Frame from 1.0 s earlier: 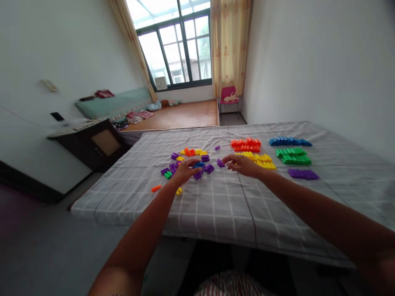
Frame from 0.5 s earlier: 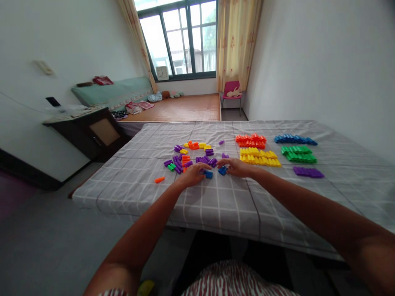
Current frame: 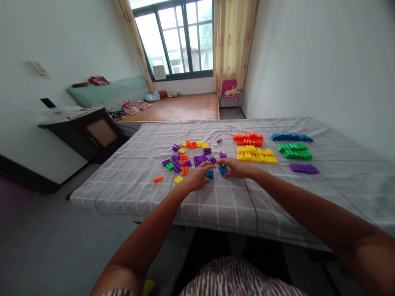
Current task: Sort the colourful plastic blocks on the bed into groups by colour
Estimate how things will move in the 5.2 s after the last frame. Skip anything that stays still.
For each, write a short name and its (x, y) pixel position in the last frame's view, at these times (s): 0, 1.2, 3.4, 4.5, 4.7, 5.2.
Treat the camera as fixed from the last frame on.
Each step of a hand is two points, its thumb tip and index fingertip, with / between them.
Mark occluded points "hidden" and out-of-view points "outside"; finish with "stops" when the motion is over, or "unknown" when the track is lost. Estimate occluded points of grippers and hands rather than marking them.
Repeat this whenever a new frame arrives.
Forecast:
blue plastic block: (223, 170) (299, 133) hidden hidden hidden hidden
left hand: (208, 180)/(215, 170) (195, 172)/(197, 169) (195, 171)/(198, 170) (217, 169)/(217, 161) (211, 167)/(217, 158) (214, 165)/(213, 158)
right hand: (225, 177)/(216, 167) (303, 136)/(297, 130) (273, 132)/(271, 127) (224, 168)/(221, 159) (226, 167)/(223, 158) (225, 166)/(224, 161)

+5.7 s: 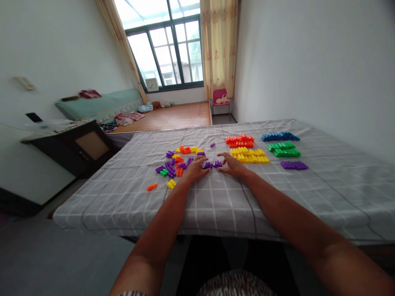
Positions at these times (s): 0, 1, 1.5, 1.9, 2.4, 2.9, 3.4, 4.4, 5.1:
purple plastic block: (218, 164) (309, 160) (313, 162) (314, 161) (316, 155) (283, 161) (284, 161) (286, 162) (283, 160)
purple plastic block: (208, 165) (274, 160) (280, 161) (281, 162) (280, 162) hidden hidden hidden hidden
left hand: (209, 170)/(210, 161) (273, 167)/(275, 157) (278, 166)/(278, 160) (280, 166)/(281, 158) (278, 168)/(279, 158) (280, 170)/(280, 158) stops
right hand: (219, 169)/(217, 159) (313, 165)/(304, 157) (316, 165)/(307, 157) (316, 165)/(308, 156) (315, 159)/(314, 152) (284, 165)/(279, 158) (284, 165)/(277, 157) (299, 169)/(294, 159) (285, 165)/(282, 158)

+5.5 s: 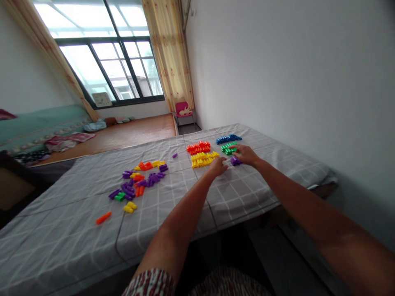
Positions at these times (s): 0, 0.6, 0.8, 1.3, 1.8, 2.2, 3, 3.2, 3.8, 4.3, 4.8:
purple plastic block: (163, 168) (163, 168) (163, 168) (163, 168) (167, 169) (168, 169) (197, 170) (228, 150) (243, 156) hidden hidden
left hand: (226, 167)/(226, 160) (186, 180)/(191, 179) (185, 179)/(189, 177) (162, 172)/(161, 170) (167, 172)/(170, 168) (170, 174)/(171, 166) (188, 182)/(192, 171) (185, 180)/(191, 173) (185, 180)/(191, 177) (178, 179)/(185, 175) (134, 177)/(135, 171)
right hand: (233, 154)/(228, 149) (198, 175)/(196, 176) (198, 175)/(197, 175) (199, 176)/(198, 175) (199, 175)/(197, 175) (198, 175)/(196, 174) (201, 173)/(199, 166) (228, 154)/(227, 150) (244, 158)/(241, 155) (194, 182)/(190, 180) (197, 179)/(195, 179)

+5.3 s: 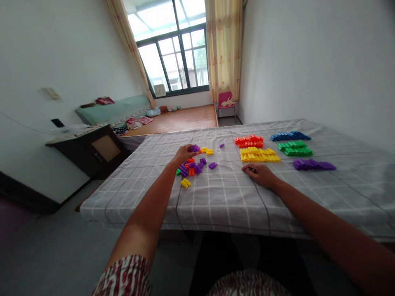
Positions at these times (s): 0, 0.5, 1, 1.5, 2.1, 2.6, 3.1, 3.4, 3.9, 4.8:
purple plastic block: (194, 149) (242, 165) (264, 162) (332, 159) hidden hidden hidden hidden hidden hidden
purple plastic block: (213, 165) (213, 165) (213, 165) (213, 165) (213, 165) (213, 165) (213, 165) (213, 165) (222, 167) (228, 169)
purple plastic block: hidden hidden hidden hidden hidden (198, 168) (200, 166) (208, 164) (218, 166) (223, 170)
left hand: (199, 154)/(196, 149) (243, 174)/(242, 166) (242, 173)/(244, 167) (242, 172)/(245, 170) (242, 173)/(245, 170) (202, 152)/(206, 150) (200, 173)/(203, 166) (208, 166)/(212, 161) (219, 171)/(224, 166) (217, 164)/(221, 162)
right hand: (246, 171)/(243, 171) (243, 170)/(240, 163) (262, 170)/(259, 158) (332, 164)/(322, 153) (313, 153)/(300, 145) (249, 174)/(243, 174) (249, 174)/(244, 174) (249, 174)/(244, 174) (249, 173)/(243, 174) (234, 170)/(230, 164)

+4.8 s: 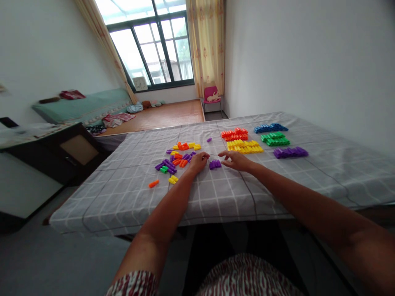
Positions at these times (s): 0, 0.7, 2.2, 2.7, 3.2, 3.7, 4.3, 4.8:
purple plastic block: (217, 164) (219, 164) (289, 162) (294, 163) stops
purple plastic block: (212, 165) (214, 166) (283, 162) (286, 164) stops
purple plastic block: (159, 166) (159, 166) (159, 166) (159, 166) (160, 168) (200, 162) (290, 156) (301, 160)
left hand: (205, 159)/(209, 158) (205, 159)/(209, 159) (205, 159)/(209, 159) (203, 159)/(208, 156) (162, 171)/(163, 166) (203, 165)/(201, 162) (229, 168)/(229, 165) (226, 169)/(229, 167)
right hand: (222, 165)/(218, 158) (215, 170)/(213, 163) (293, 165)/(296, 163) (234, 171)/(231, 169) (226, 169)/(224, 170) (222, 168)/(219, 160) (287, 162)/(282, 151) (313, 164)/(304, 155)

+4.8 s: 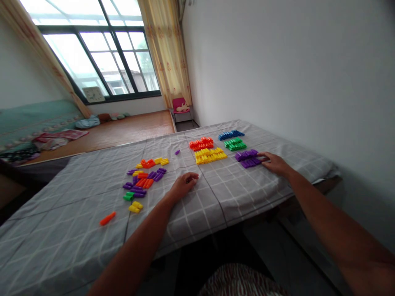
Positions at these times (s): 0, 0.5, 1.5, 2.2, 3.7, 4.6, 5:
purple plastic block: (138, 191) (139, 192) (140, 193) (196, 167) (206, 164) (252, 163) (250, 163)
left hand: (196, 182)/(200, 178) (162, 175)/(167, 172) (143, 200)/(145, 194) (202, 171)/(199, 165) (213, 165)/(207, 165) (190, 167)/(190, 165) (190, 170)/(192, 167)
right hand: (266, 163)/(259, 156) (204, 179)/(199, 181) (204, 178)/(200, 181) (202, 177)/(197, 164) (211, 174)/(205, 164) (251, 166)/(249, 162) (248, 166)/(248, 162)

